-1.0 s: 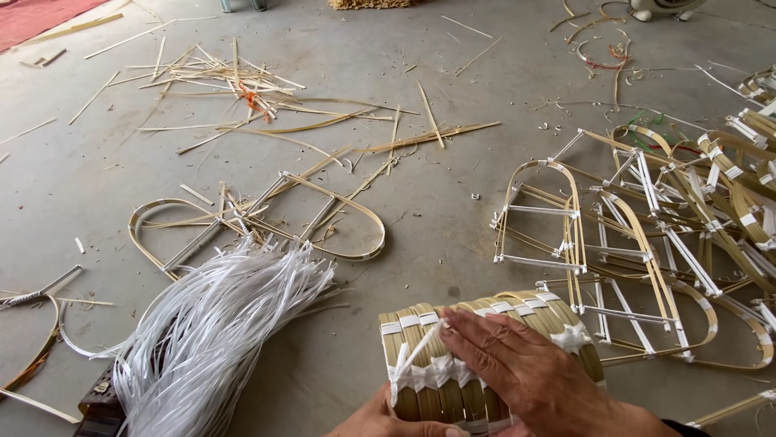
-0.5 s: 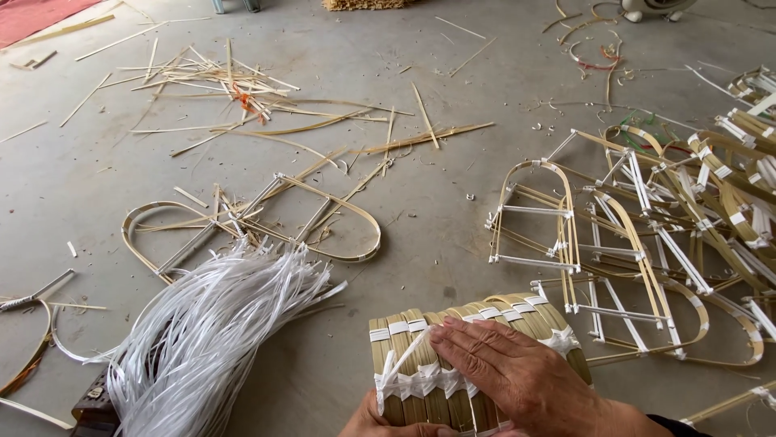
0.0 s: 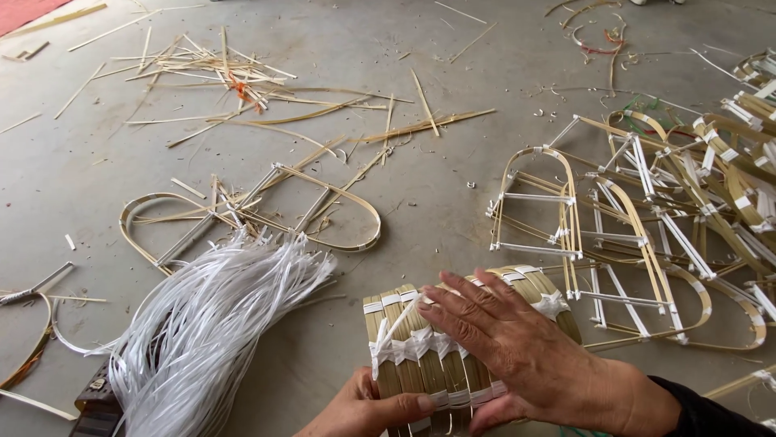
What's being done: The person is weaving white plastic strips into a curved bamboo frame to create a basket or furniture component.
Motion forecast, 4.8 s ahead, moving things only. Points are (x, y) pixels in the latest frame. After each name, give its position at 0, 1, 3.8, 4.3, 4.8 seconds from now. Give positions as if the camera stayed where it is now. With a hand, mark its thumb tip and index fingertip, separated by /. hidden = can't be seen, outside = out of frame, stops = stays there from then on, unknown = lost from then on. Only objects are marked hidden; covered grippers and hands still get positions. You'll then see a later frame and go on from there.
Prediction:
stack of arched bamboo frames with white bindings: (467, 348) (433, 330) (435, 326) (441, 341) (448, 358)
left hand: (426, 402)/(441, 372) (446, 241)/(456, 258) (365, 356)/(372, 364) unknown
right hand: outside/(429, 303) (519, 321)/(491, 339) (505, 420)/(486, 428) unknown

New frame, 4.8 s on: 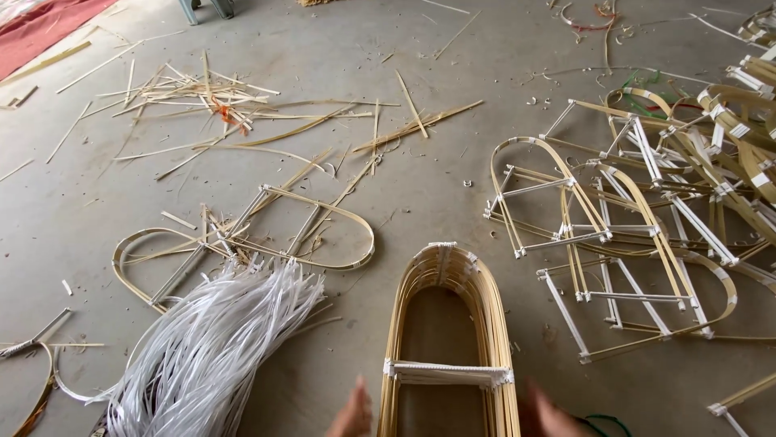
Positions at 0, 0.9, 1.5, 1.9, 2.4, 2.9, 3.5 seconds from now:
stack of arched bamboo frames with white bindings: (447, 373) (449, 369) (443, 368) (440, 371) (441, 339) (453, 371) (447, 366)
right hand: (545, 379)/(539, 379) (486, 279)/(486, 279) (465, 262)/(464, 255) (464, 265)/(468, 260) (520, 355)/(500, 363) (522, 425)/outside outside

